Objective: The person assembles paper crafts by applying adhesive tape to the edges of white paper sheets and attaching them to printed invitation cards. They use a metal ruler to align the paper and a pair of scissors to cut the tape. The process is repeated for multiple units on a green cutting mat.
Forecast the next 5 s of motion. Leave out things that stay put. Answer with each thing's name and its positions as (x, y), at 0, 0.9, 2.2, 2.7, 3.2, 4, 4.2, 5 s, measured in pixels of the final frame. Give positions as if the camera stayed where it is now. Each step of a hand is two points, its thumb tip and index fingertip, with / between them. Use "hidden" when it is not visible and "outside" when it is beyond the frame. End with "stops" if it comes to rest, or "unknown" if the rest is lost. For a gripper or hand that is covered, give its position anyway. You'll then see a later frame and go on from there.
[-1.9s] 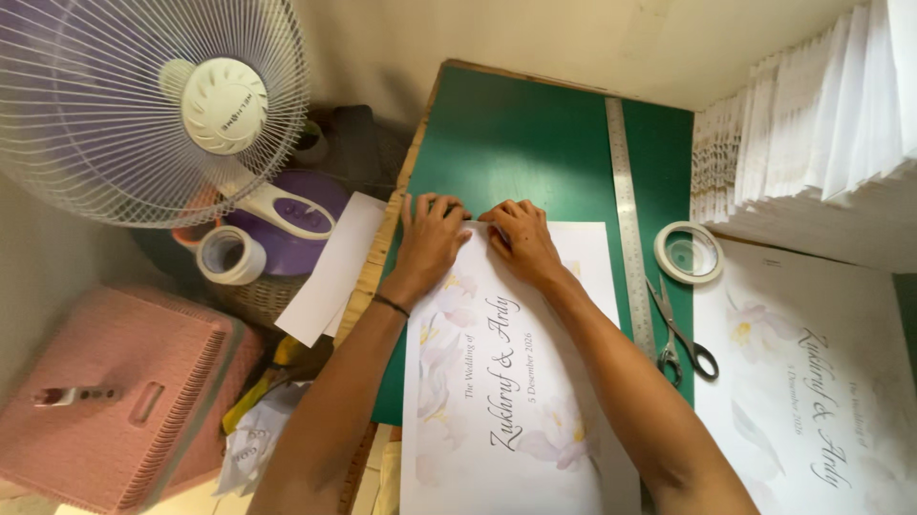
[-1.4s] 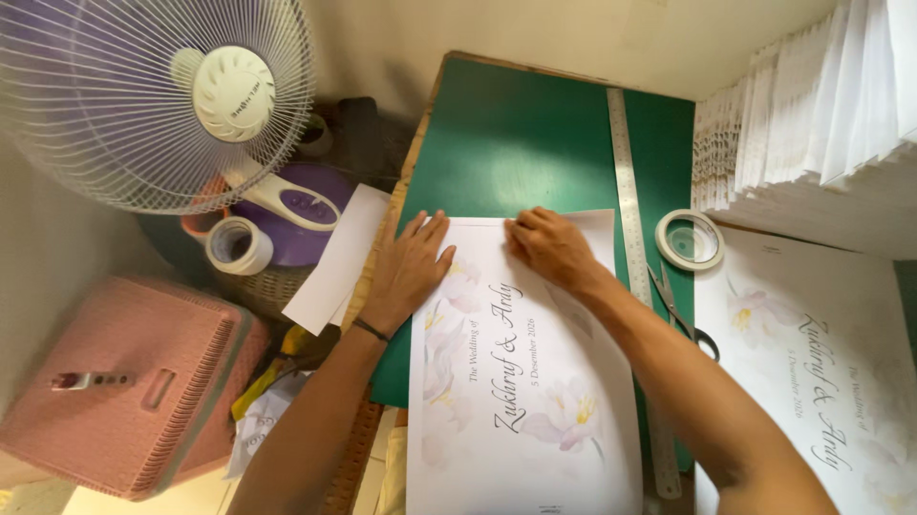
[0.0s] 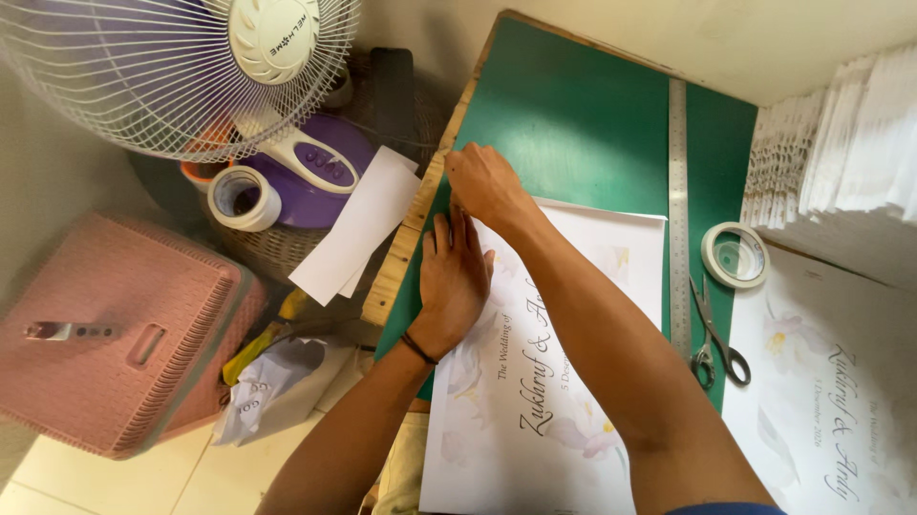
floral printed wedding sheet: (545, 360) (554, 355) (538, 364) (548, 362) (531, 339) (537, 280) stops
metal ruler: (679, 236) (679, 236) (679, 236) (679, 236) (658, 291) (580, 257) stops
white tape backing strip: (558, 221) (759, 277) hidden hidden hidden hidden hidden hidden
left hand: (492, 253)/(462, 209) (500, 252)/(467, 210) (501, 249)/(491, 201) (513, 248)/(467, 186) (569, 247)/(556, 192) (565, 184)/(563, 143) (565, 184)/(564, 144) (574, 183)/(562, 140)
right hand: (463, 186)/(467, 182) (754, 310)/(763, 302) (514, 231)/(517, 218) (559, 342)/(602, 297) (643, 500)/(653, 441) (565, 434)/(587, 390) (568, 433)/(588, 390) (575, 421)/(600, 373)

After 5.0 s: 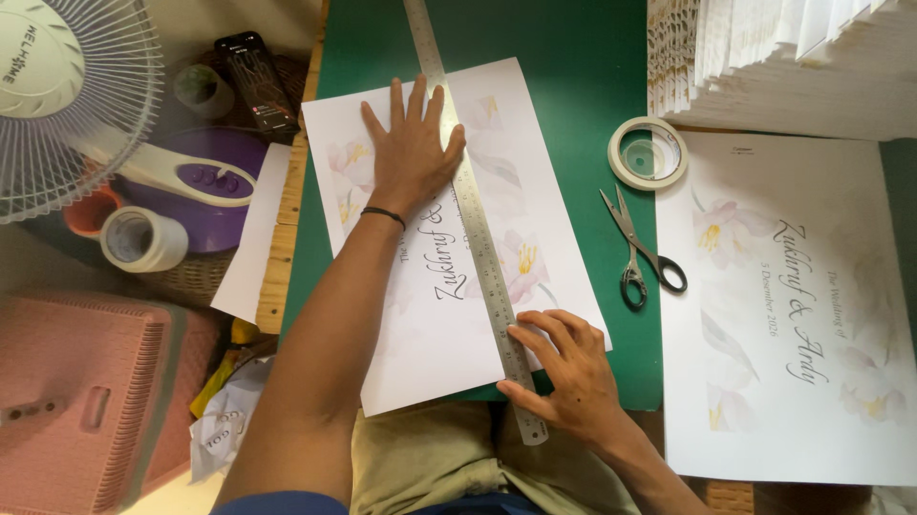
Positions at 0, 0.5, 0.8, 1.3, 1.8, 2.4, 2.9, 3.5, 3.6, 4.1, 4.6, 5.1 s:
floral printed wedding sheet: (450, 240) (458, 243) (468, 257) (463, 260) (456, 260) (468, 237) (422, 269) (426, 277) (428, 279) (422, 287) (427, 274) (416, 240)
metal ruler: (474, 215) (467, 208) (475, 224) (474, 225) (482, 227) (581, 213) (465, 219) (462, 228) (464, 230) (462, 226) (471, 233) (485, 206)
small clear round lid: (640, 156) (640, 156) (640, 156) (640, 156) (640, 156) (640, 156) (640, 156) (640, 156) (641, 147) (457, 120) (498, 239) (599, 260)
left hand: (458, 133)/(436, 90) (483, 243)/(449, 133) (479, 242)/(456, 145) (485, 242)/(456, 146) (492, 245)/(456, 136) (455, 184)/(426, 134) (488, 231)/(450, 141) (487, 263)/(457, 167) (490, 265)/(459, 168) (487, 278)/(447, 166) (480, 278)/(441, 153) (542, 316)/(500, 193)
right hand: (500, 385)/(515, 329) (507, 369)/(516, 331) (587, 356)/(612, 311) (557, 128)/(482, 143) (577, 324)/(549, 289) (680, 429)/(647, 367) (521, 382)/(520, 337) (637, 167)/(641, 151) (630, 164)/(634, 146) (464, 131)/(459, 134) (504, 254)/(506, 252) (537, 419)/(540, 395)

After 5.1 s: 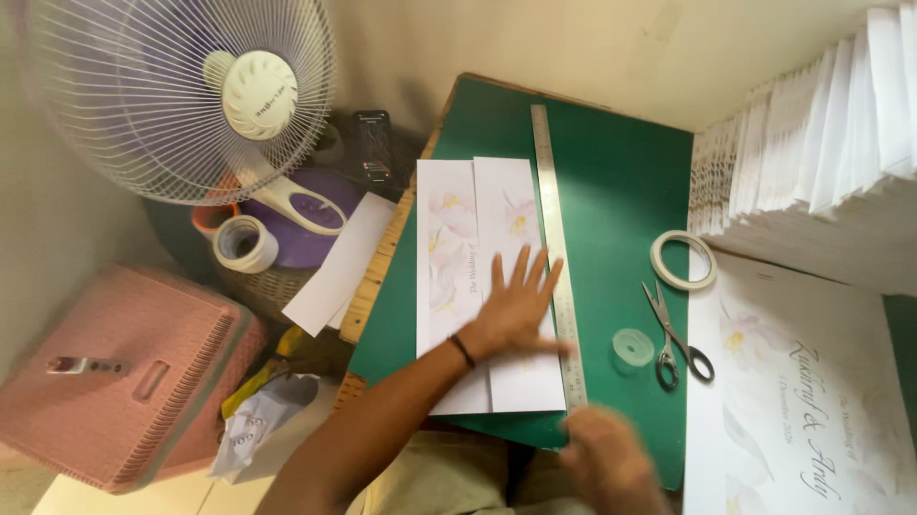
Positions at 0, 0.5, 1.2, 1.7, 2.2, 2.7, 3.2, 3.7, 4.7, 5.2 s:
floral printed wedding sheet: (484, 279) (560, 348) (489, 306) (489, 292) (492, 288) (494, 290) (504, 288) (519, 266) (492, 292) (500, 306)
metal ruler: (557, 257) (553, 198) (547, 271) (522, 270) (522, 266) (524, 264) (529, 261) (520, 268) (528, 256) (549, 253)
left hand: (580, 361)/(560, 255) (679, 514)/(673, 467) (505, 208)/(488, 164) (507, 206)/(498, 174) (508, 206)/(497, 170) (509, 204)/(497, 172) (536, 273)/(507, 206) (534, 298)/(510, 210) (534, 293)/(512, 211) (544, 294)/(550, 232)
right hand: (570, 445)/(576, 423) (611, 400)/(572, 388) (581, 460)/(570, 395) (543, 415)/(558, 384) (544, 418)/(559, 382) (550, 419)/(569, 368) (554, 408)/(568, 374) (622, 390)/(585, 378) (561, 484)/(562, 430) (593, 460)/(592, 397)

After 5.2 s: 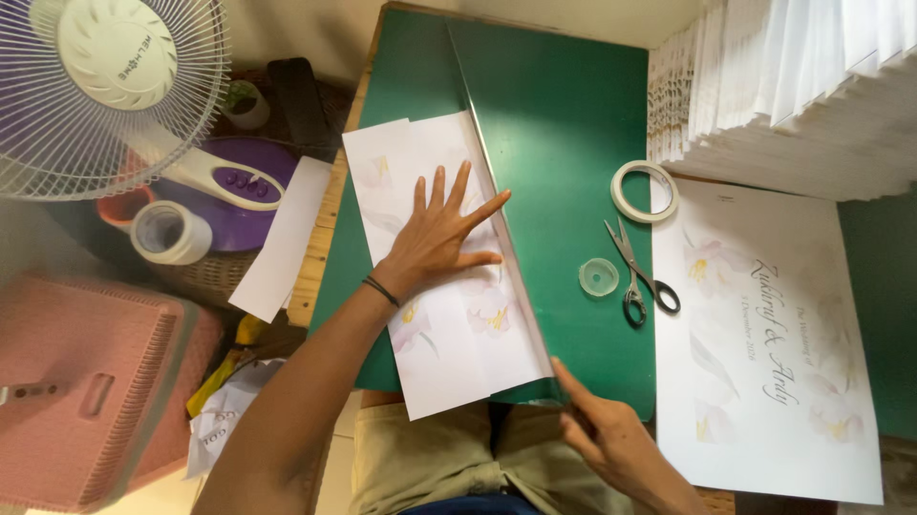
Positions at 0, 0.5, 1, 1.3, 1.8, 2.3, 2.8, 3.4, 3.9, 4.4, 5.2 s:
floral printed wedding sheet: (447, 289) (442, 279) (435, 270) (434, 274) (429, 249) (511, 310) (812, 344) outside stops
metal ruler: (502, 217) (484, 229) (474, 235) (477, 234) (488, 208) (569, 198) stops
small clear round lid: (599, 276) (586, 282) (462, 111) (482, 202) (611, 283) stops
left hand: (503, 261)/(502, 192) (501, 277)/(479, 189) (495, 288)/(462, 189) (493, 293)/(460, 185) (524, 299)/(500, 217) (541, 482)/(544, 389) (541, 305)/(511, 231) (541, 325)/(526, 256) (538, 323)/(524, 258) (537, 321)/(524, 259) (588, 398)/(608, 344)
right hand: (566, 421)/(560, 360) (584, 309)/(572, 289) (461, 121)/(455, 126) (491, 209)/(492, 210) (548, 408)/(552, 380) (535, 441)/(525, 456) (783, 477)/(753, 485) (676, 488)/(655, 454) (691, 491)/(659, 445) (684, 490)/(666, 448) (660, 431)/(647, 394)

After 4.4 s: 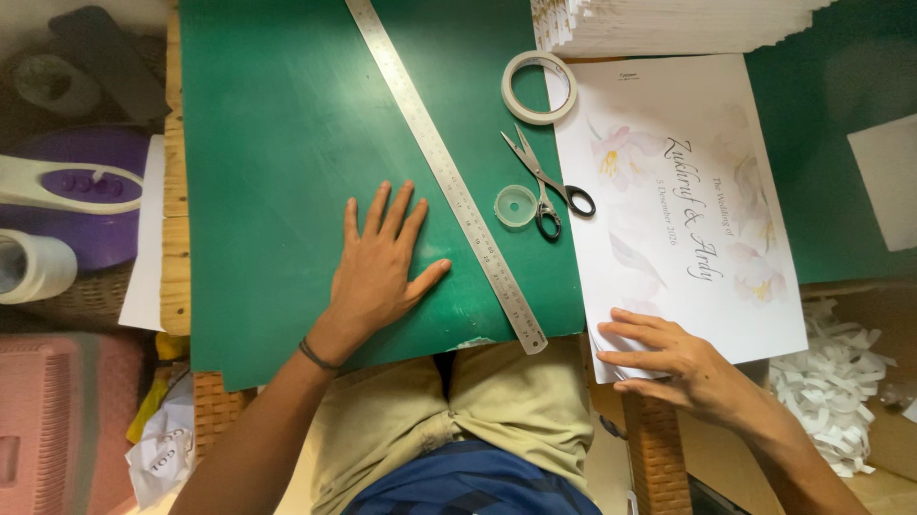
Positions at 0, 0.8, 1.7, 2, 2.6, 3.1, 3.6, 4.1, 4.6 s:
white double-sided tape roll: (539, 87) (539, 87) (419, 238) (499, 264) (492, 321) (496, 368) (497, 365) (499, 366) (502, 346)
floral printed wedding sheet: (679, 215) hidden (271, 338) hidden hidden hidden hidden hidden hidden
white paper sheet: hidden (730, 271) (262, 330) (260, 319) (269, 302) stops
left hand: (448, 265)/(419, 201) (492, 341)/(511, 277) (62, 367)/(76, 379) (30, 340)/(28, 339) (401, 163)/(402, 166) (335, 107)/(333, 104) (339, 97)/(319, 73) (337, 91)/(316, 78) (460, 346)/(468, 297)
right hand: (621, 391)/(600, 357) (583, 348)/(561, 317) (453, 275)/(446, 256) (511, 311)/(500, 292) (506, 363)/(501, 322) (503, 356)/(493, 332) (502, 349)/(492, 333) (500, 347)/(490, 328) (499, 341)/(491, 323)

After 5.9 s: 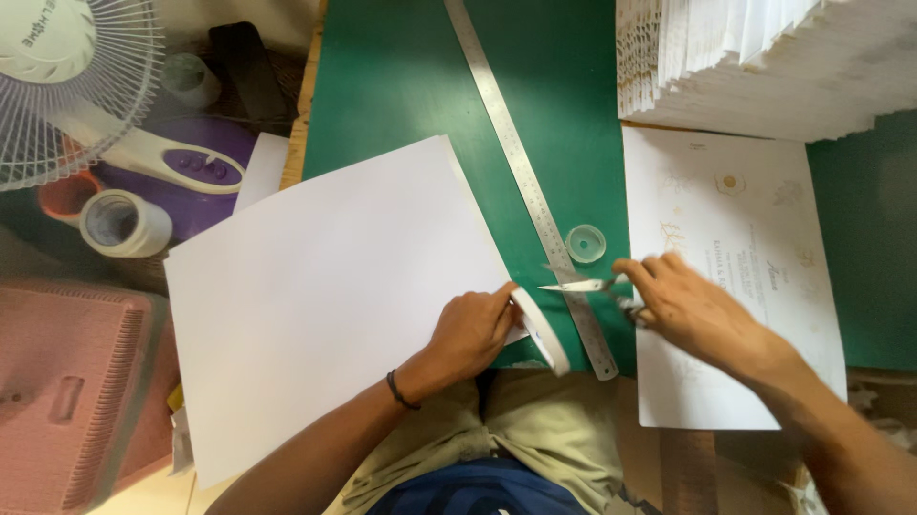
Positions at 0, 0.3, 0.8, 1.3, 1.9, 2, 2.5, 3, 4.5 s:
white double-sided tape roll: (540, 330) (568, 410) (546, 350) (556, 346) (572, 393) (571, 390) (559, 381) (561, 378) (553, 347)
black-handled scissors: (602, 286) (582, 260) (577, 265) (577, 265) (577, 265) (577, 265) (577, 265) (577, 265) (589, 286)
white paper sheet: (341, 303) (341, 303) (312, 304) (324, 305) stops
left hand: (519, 305)/(520, 297) (545, 387)/(539, 361) (455, 324)/(454, 257) (508, 292)/(514, 275) (440, 132)/(437, 133) (439, 136)/(434, 136) (436, 132)/(432, 133) (439, 123)/(422, 108) (533, 320)/(527, 324)
right hand: (635, 311)/(612, 271) (595, 304)/(599, 281) (537, 395)/(534, 361) (545, 392)/(543, 370) (553, 394)/(561, 366) (556, 389)/(556, 368) (567, 373)/(556, 352) (565, 374)/(553, 354) (617, 322)/(605, 270)

